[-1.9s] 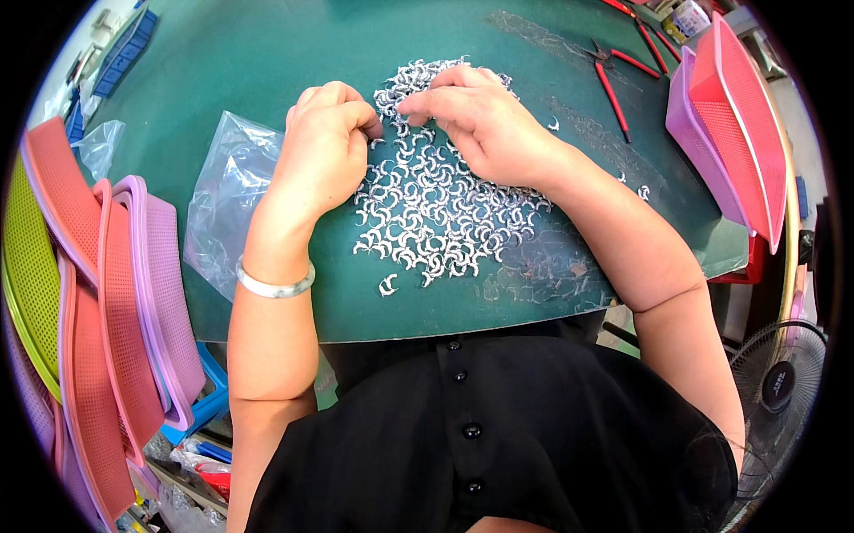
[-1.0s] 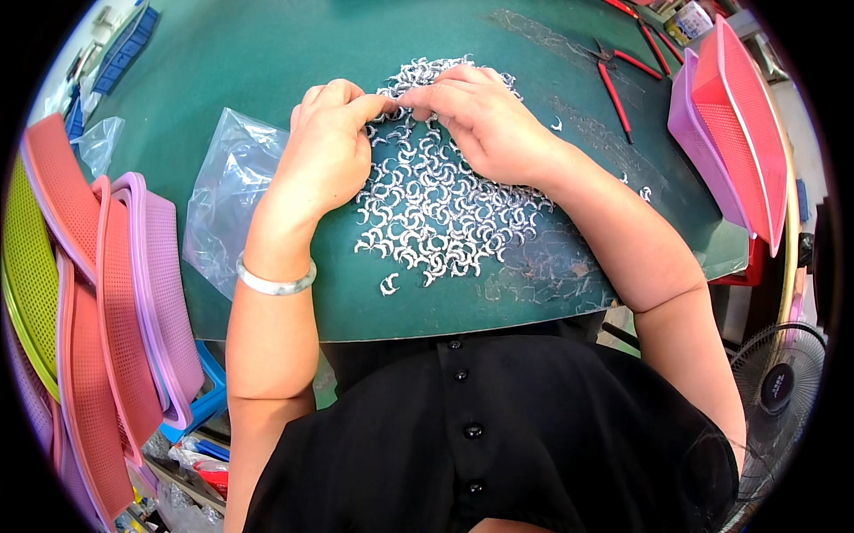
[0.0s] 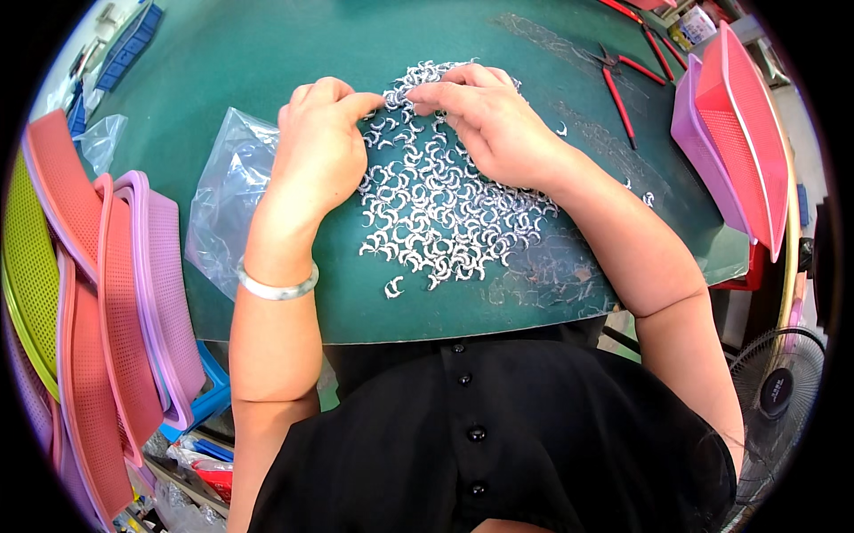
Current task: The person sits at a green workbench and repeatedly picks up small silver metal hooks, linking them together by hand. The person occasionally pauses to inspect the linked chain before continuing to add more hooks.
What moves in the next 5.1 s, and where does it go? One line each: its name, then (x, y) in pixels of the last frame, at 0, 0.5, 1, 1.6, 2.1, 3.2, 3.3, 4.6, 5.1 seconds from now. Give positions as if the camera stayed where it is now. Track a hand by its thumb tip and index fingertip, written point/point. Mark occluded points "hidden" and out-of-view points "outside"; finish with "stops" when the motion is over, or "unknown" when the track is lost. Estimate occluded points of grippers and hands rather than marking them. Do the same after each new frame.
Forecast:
left hand: (350, 121)/(379, 107) (339, 117)/(367, 105) (344, 115)/(376, 93) (330, 116)/(356, 98) (334, 113)/(362, 100) (318, 111)/(340, 102) (318, 111)/(341, 101) (342, 113)/(379, 99) (367, 121)/(403, 106)
right hand: (457, 114)/(412, 97) (454, 117)/(410, 103) (458, 114)/(414, 101) (455, 116)/(419, 105) (453, 118)/(420, 109) (463, 117)/(427, 109) (463, 117)/(427, 109) (478, 94)/(440, 75) (478, 101)/(436, 82)

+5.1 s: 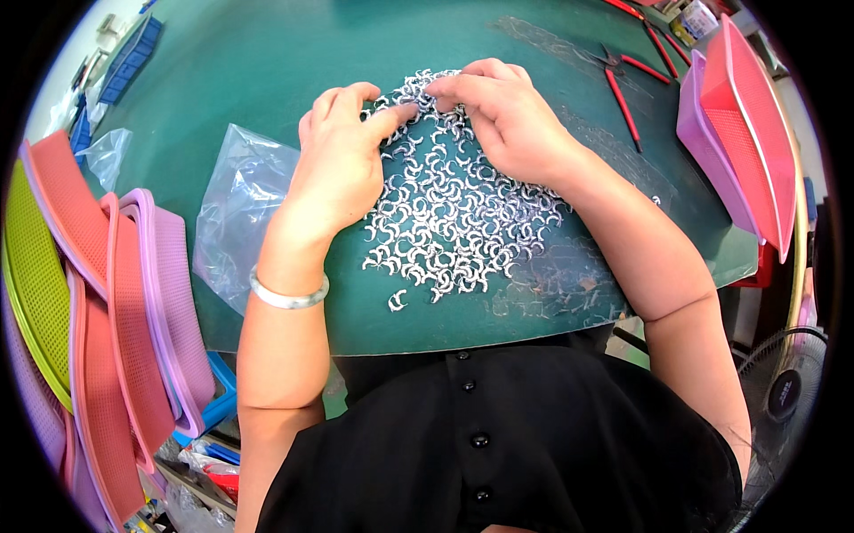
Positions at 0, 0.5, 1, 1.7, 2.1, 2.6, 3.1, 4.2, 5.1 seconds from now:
left hand: (366, 134)/(401, 117) (370, 137)/(409, 119) (374, 139)/(412, 120) (408, 153)/(437, 137) (383, 140)/(415, 127) (383, 144)/(423, 127) (386, 140)/(423, 120) (381, 143)/(423, 122) (367, 114)/(396, 99)
right hand: (477, 109)/(433, 92) (478, 115)/(430, 102) (486, 110)/(446, 98) (498, 125)/(450, 113) (502, 99)/(462, 83) (507, 100)/(467, 87) (504, 107)/(464, 101) (499, 108)/(457, 101) (501, 94)/(469, 82)

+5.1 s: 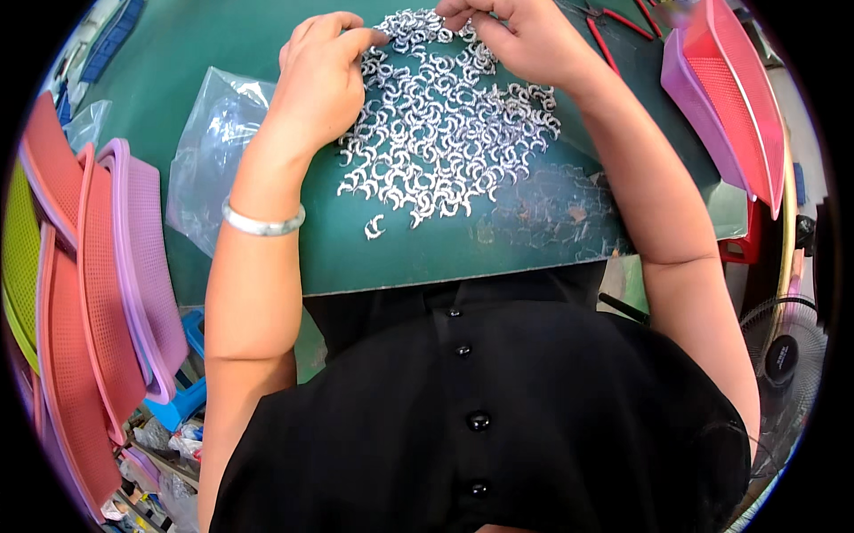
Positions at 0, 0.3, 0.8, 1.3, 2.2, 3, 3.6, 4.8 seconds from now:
small curved silver metal hook: (368, 232) (368, 232) (368, 232) (368, 232) (372, 240) (388, 236) (392, 224) (406, 232)
left hand: (347, 50)/(376, 36) (344, 38)/(370, 23) (333, 234)/(344, 219) (345, 244)/(354, 218) (362, 234)/(360, 229) (369, 227)/(383, 223) (390, 231)/(389, 217) (389, 218)/(393, 231)
right hand: (484, 27)/(451, 17) (531, 92)/(503, 83) (502, 226)/(477, 217) (475, 241)/(452, 233) (454, 239)/(432, 228) (405, 225)/(396, 173) (408, 216)/(399, 162) (425, 219)/(423, 189)

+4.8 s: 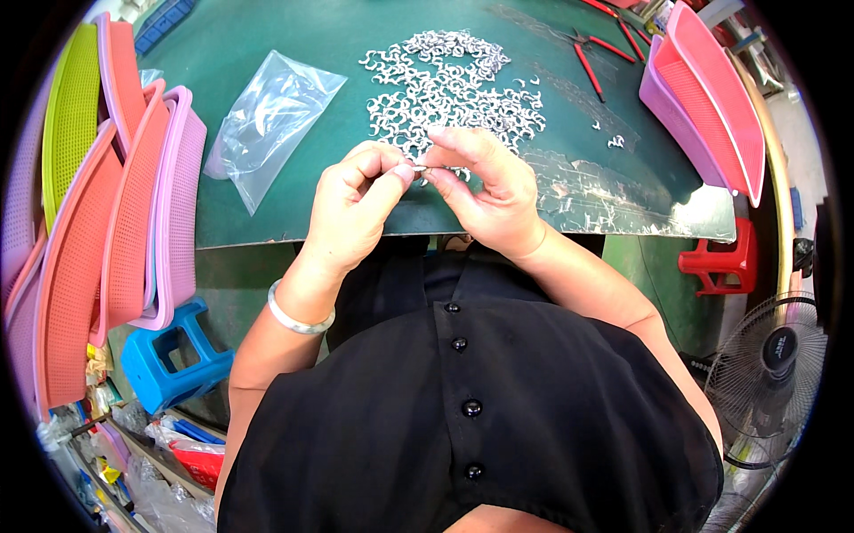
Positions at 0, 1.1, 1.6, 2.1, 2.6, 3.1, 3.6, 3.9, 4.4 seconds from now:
small curved silver metal hook: (418, 168) (465, 167) (475, 175) (472, 161) (479, 164) (471, 161) (472, 164) (442, 166) (396, 194)
left hand: (404, 169)/(406, 182) (449, 182)/(450, 179) (460, 189)/(459, 183) (450, 167)/(448, 167) (461, 166)/(460, 171) (460, 165)/(461, 168) (460, 165)/(459, 163) (433, 165)/(429, 172) (383, 191)/(377, 190)
right hand: (432, 172)/(433, 136) (469, 170)/(468, 123) (476, 177)/(473, 129) (480, 170)/(493, 127) (486, 167)/(500, 135) (483, 167)/(497, 118) (482, 166)/(479, 120) (483, 162)/(479, 121) (501, 166)/(493, 144)

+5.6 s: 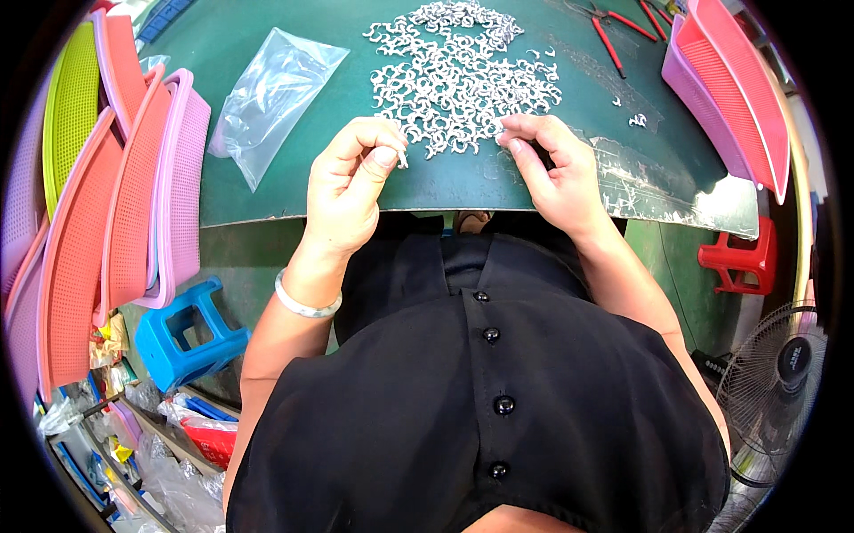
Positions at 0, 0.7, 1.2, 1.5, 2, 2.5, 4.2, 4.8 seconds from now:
small curved silver metal hook: (402, 159) (413, 163) (415, 174) stops
pile of silver metal hooks: (452, 80) (452, 80) (452, 80) (465, 79) (478, 79) stops
left hand: (394, 149)/(399, 152) (401, 158)/(400, 158) (377, 111)/(395, 93) (455, 79)/(465, 43) (475, 87)/(482, 51) (471, 91)/(477, 64) (484, 75)/(494, 60) (484, 77)/(495, 64)
right hand: (515, 144)/(505, 124) (515, 145)/(505, 124) (546, 98)/(528, 81) (533, 49)/(499, 18) (535, 51)/(503, 32) (534, 53)/(499, 33) (537, 49)/(504, 27) (536, 50)/(506, 31)

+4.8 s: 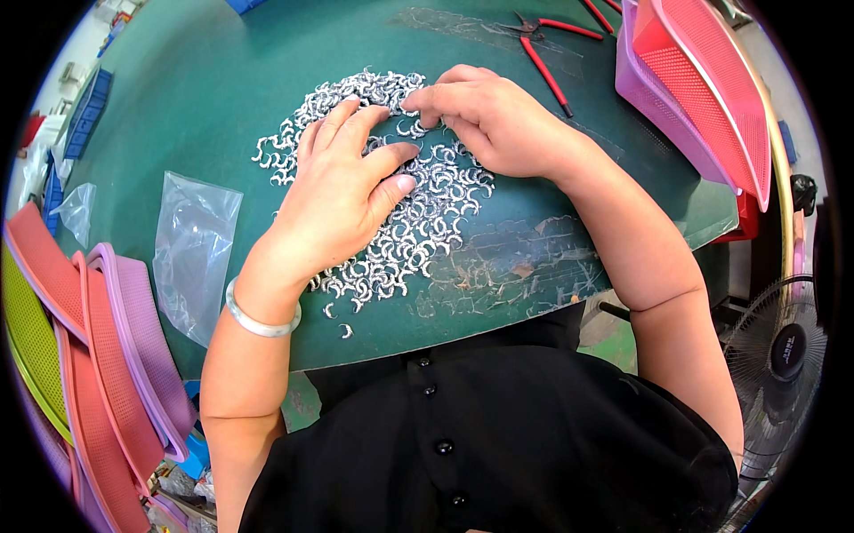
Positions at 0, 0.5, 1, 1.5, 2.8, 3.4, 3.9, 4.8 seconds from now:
left hand: (396, 178)/(407, 150) (403, 170)/(405, 135) (403, 171)/(406, 137) (397, 174)/(405, 134) (403, 165)/(404, 127) (405, 162)/(407, 124) (403, 165)/(403, 139) (388, 151)/(386, 118)
right hand: (454, 114)/(411, 103) (436, 121)/(397, 95) (436, 111)/(402, 84) (466, 89)/(418, 69) (462, 101)/(409, 89) (460, 104)/(410, 91) (448, 112)/(412, 91) (448, 104)/(403, 92)

